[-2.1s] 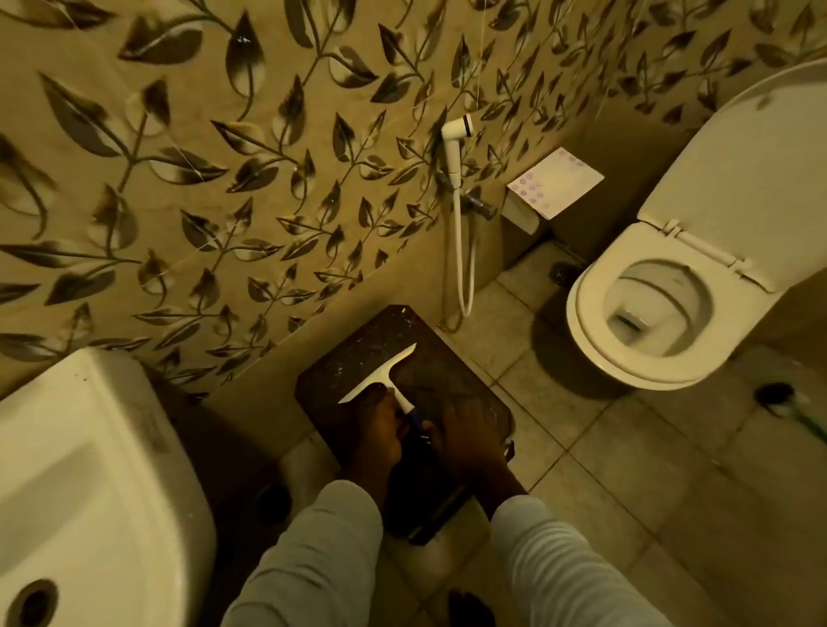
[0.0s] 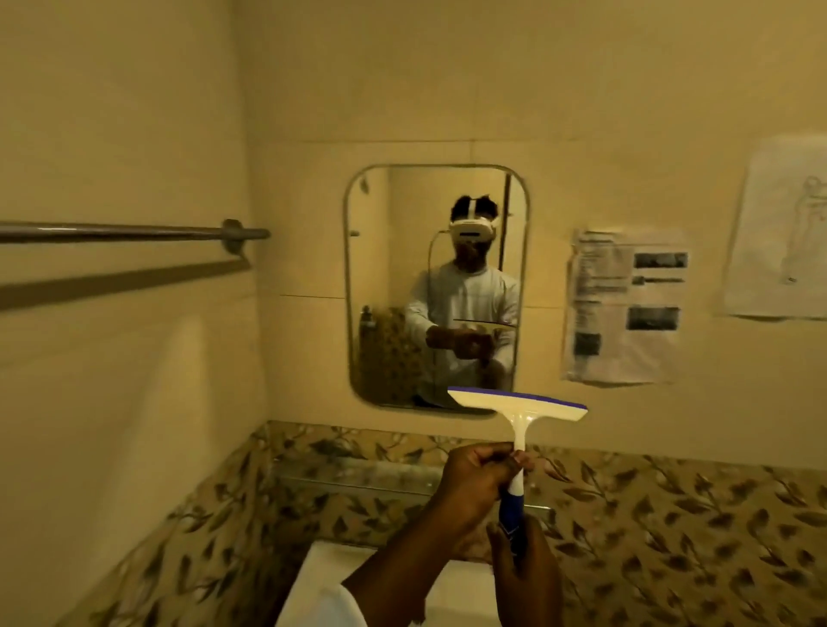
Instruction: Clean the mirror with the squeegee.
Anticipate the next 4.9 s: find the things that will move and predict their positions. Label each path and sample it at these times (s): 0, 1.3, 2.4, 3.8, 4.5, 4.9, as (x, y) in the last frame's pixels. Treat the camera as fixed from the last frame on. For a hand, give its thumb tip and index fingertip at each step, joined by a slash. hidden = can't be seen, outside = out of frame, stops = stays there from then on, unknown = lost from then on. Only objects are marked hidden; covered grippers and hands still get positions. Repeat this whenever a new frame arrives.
white squeegee with blue handle: (519, 446) (425, 278) (392, 211) (385, 211) (392, 209) (450, 230)
left hand: (522, 457)/(532, 458) (424, 296)/(426, 288) (353, 342)/(341, 264) (354, 327)/(344, 267) stops
right hand: (496, 535)/(503, 532) (413, 360)/(417, 346) (404, 271)/(410, 263) (395, 269)/(399, 261) (415, 256)/(430, 217) (476, 289)/(489, 247)

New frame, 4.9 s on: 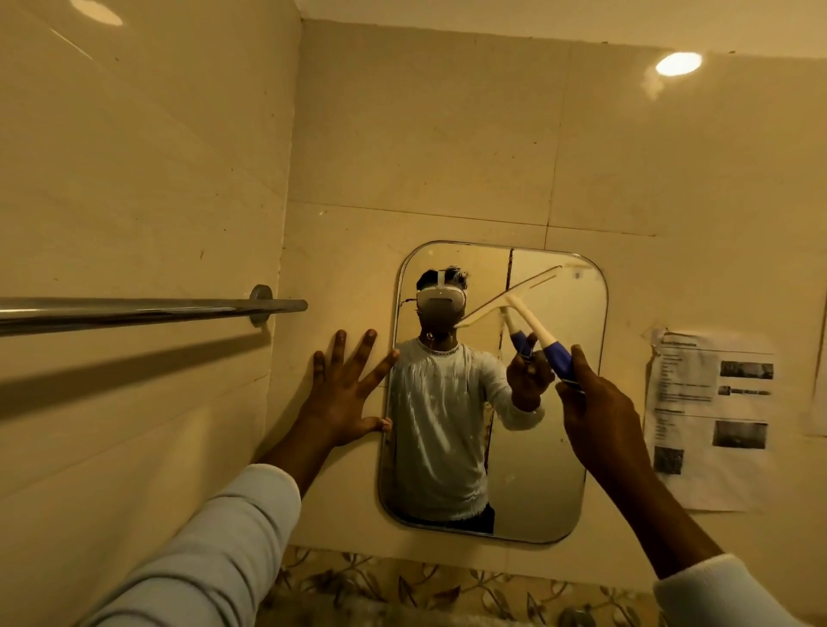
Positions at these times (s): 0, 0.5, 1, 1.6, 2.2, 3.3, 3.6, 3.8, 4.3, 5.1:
white squeegee with blue handle: (531, 321) (457, 271) (526, 326) (481, 286) (511, 277) (518, 277) (482, 261) (479, 271) (538, 291) (584, 298)
right hand: (564, 394)/(582, 345) (484, 332)/(499, 280) (562, 397)/(570, 340) (508, 347)/(521, 288) (538, 344)/(552, 287) (545, 330)/(558, 280) (513, 331)/(520, 266) (507, 342)/(518, 278) (559, 354)/(571, 305) (585, 359)/(607, 315)

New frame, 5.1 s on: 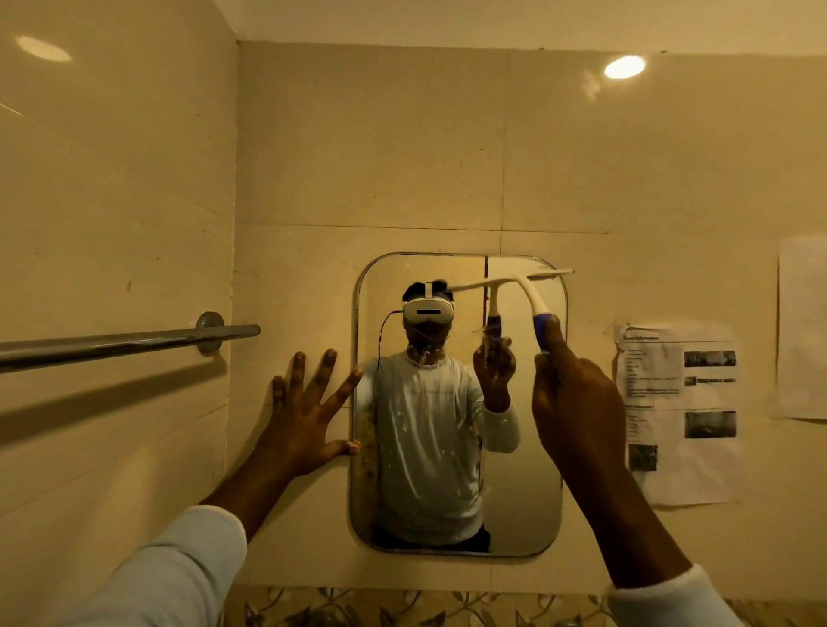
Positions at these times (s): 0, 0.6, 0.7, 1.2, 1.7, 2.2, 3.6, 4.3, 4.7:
white squeegee with blue handle: (535, 300) (532, 329) (536, 343) (530, 308) (528, 285) (532, 357) (541, 324) (516, 385) (477, 297)
right hand: (541, 362)/(559, 315) (531, 396)/(549, 352) (529, 413)/(550, 370) (537, 362)/(539, 357) (535, 315)/(514, 332) (535, 396)/(511, 419) (540, 358)/(513, 382) (519, 421)/(498, 442) (482, 325)/(463, 338)

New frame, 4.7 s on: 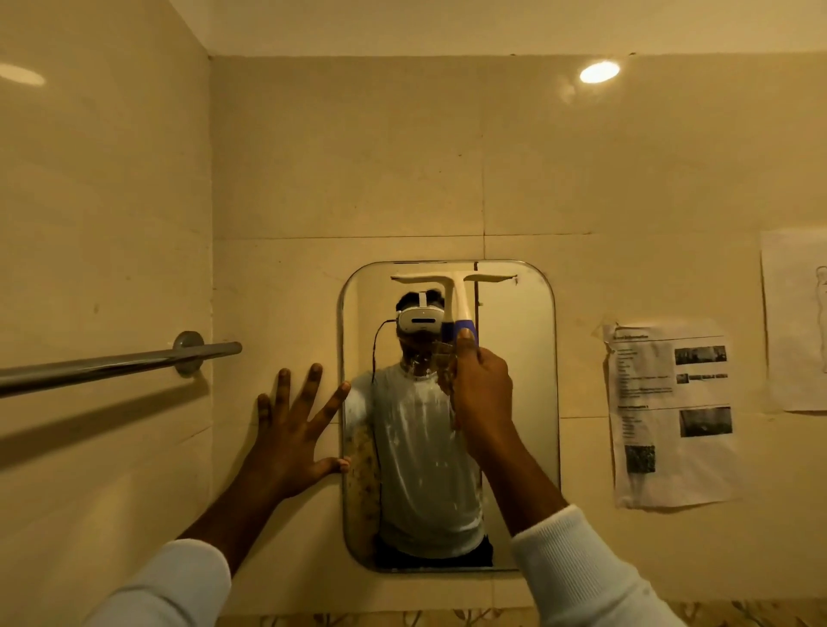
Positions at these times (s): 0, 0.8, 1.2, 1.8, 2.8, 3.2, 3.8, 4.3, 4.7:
white squeegee with blue handle: (461, 304) (466, 322) (477, 405) (444, 304) (440, 322) (439, 367) (412, 346) (410, 354) (405, 324)
right hand: (467, 332)/(449, 346) (466, 359)/(450, 379) (483, 447)/(466, 477) (445, 338)/(430, 350) (443, 356)/(432, 375) (442, 406)/(435, 419) (418, 385)/(410, 402) (420, 392)/(415, 408) (407, 355)/(408, 380)

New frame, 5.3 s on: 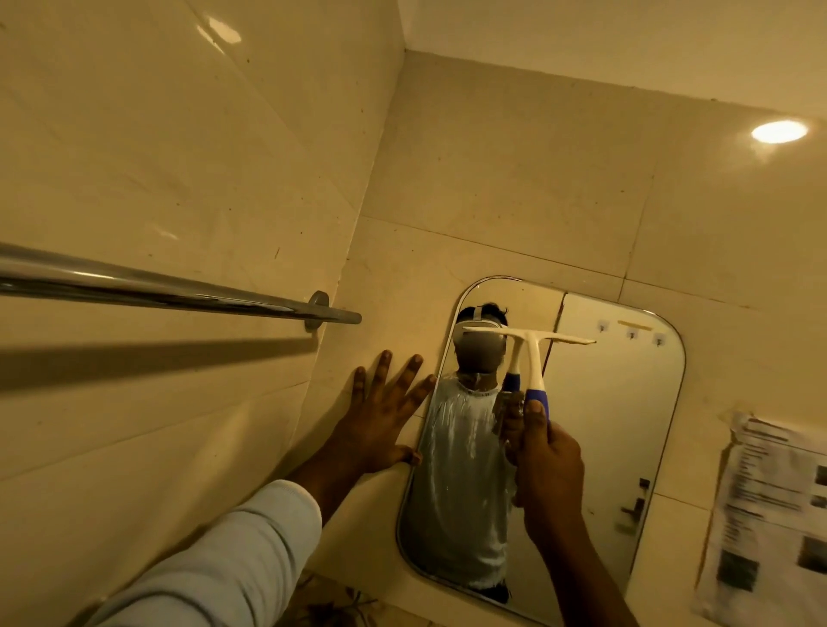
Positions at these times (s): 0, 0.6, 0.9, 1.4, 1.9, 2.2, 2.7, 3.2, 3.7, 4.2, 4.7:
white squeegee with blue handle: (535, 367) (505, 386) (505, 439) (494, 396) (509, 409) (521, 437) (511, 440) (484, 415) (490, 430) (501, 479) (489, 352)
right hand: (533, 406)/(514, 425) (510, 433)/(492, 453) (517, 480)/(496, 512) (507, 437)/(498, 461) (528, 453)/(527, 480) (548, 481)/(549, 513) (542, 483)/(548, 501) (508, 453)/(512, 471) (518, 468)/(524, 493) (538, 521)/(549, 542) (510, 372)/(527, 385)

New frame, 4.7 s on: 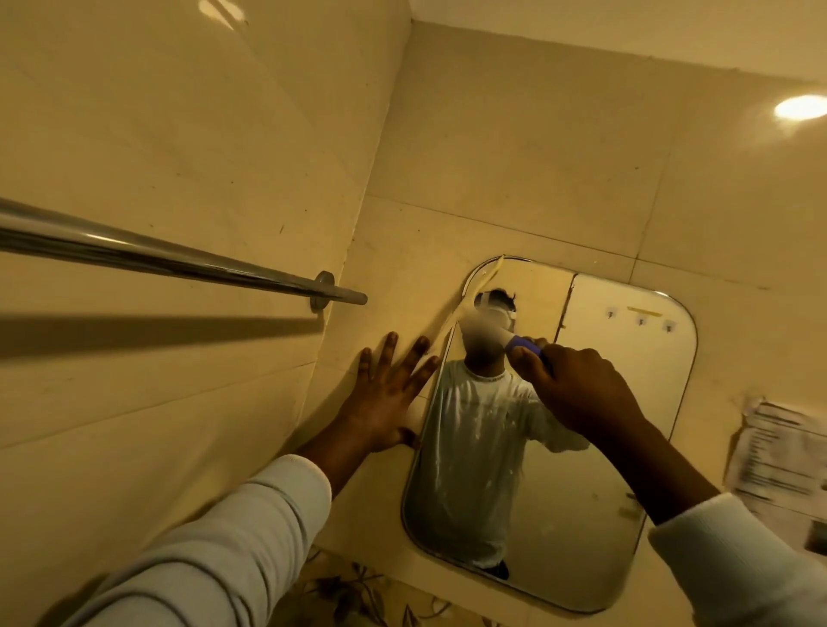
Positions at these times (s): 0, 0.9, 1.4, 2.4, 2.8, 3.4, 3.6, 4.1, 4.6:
white squeegee with blue handle: (495, 332) (517, 295) (573, 345) (611, 352) (600, 333) (666, 351) (645, 378) (610, 430) (644, 392)
right hand: (516, 351)/(534, 365) (542, 314)/(561, 349) (606, 380)/(623, 405) (636, 401)/(631, 430) (613, 373)/(606, 398) (660, 393)/(629, 403) (632, 418)/(599, 425) (593, 477)/(557, 485) (625, 429)/(590, 430)

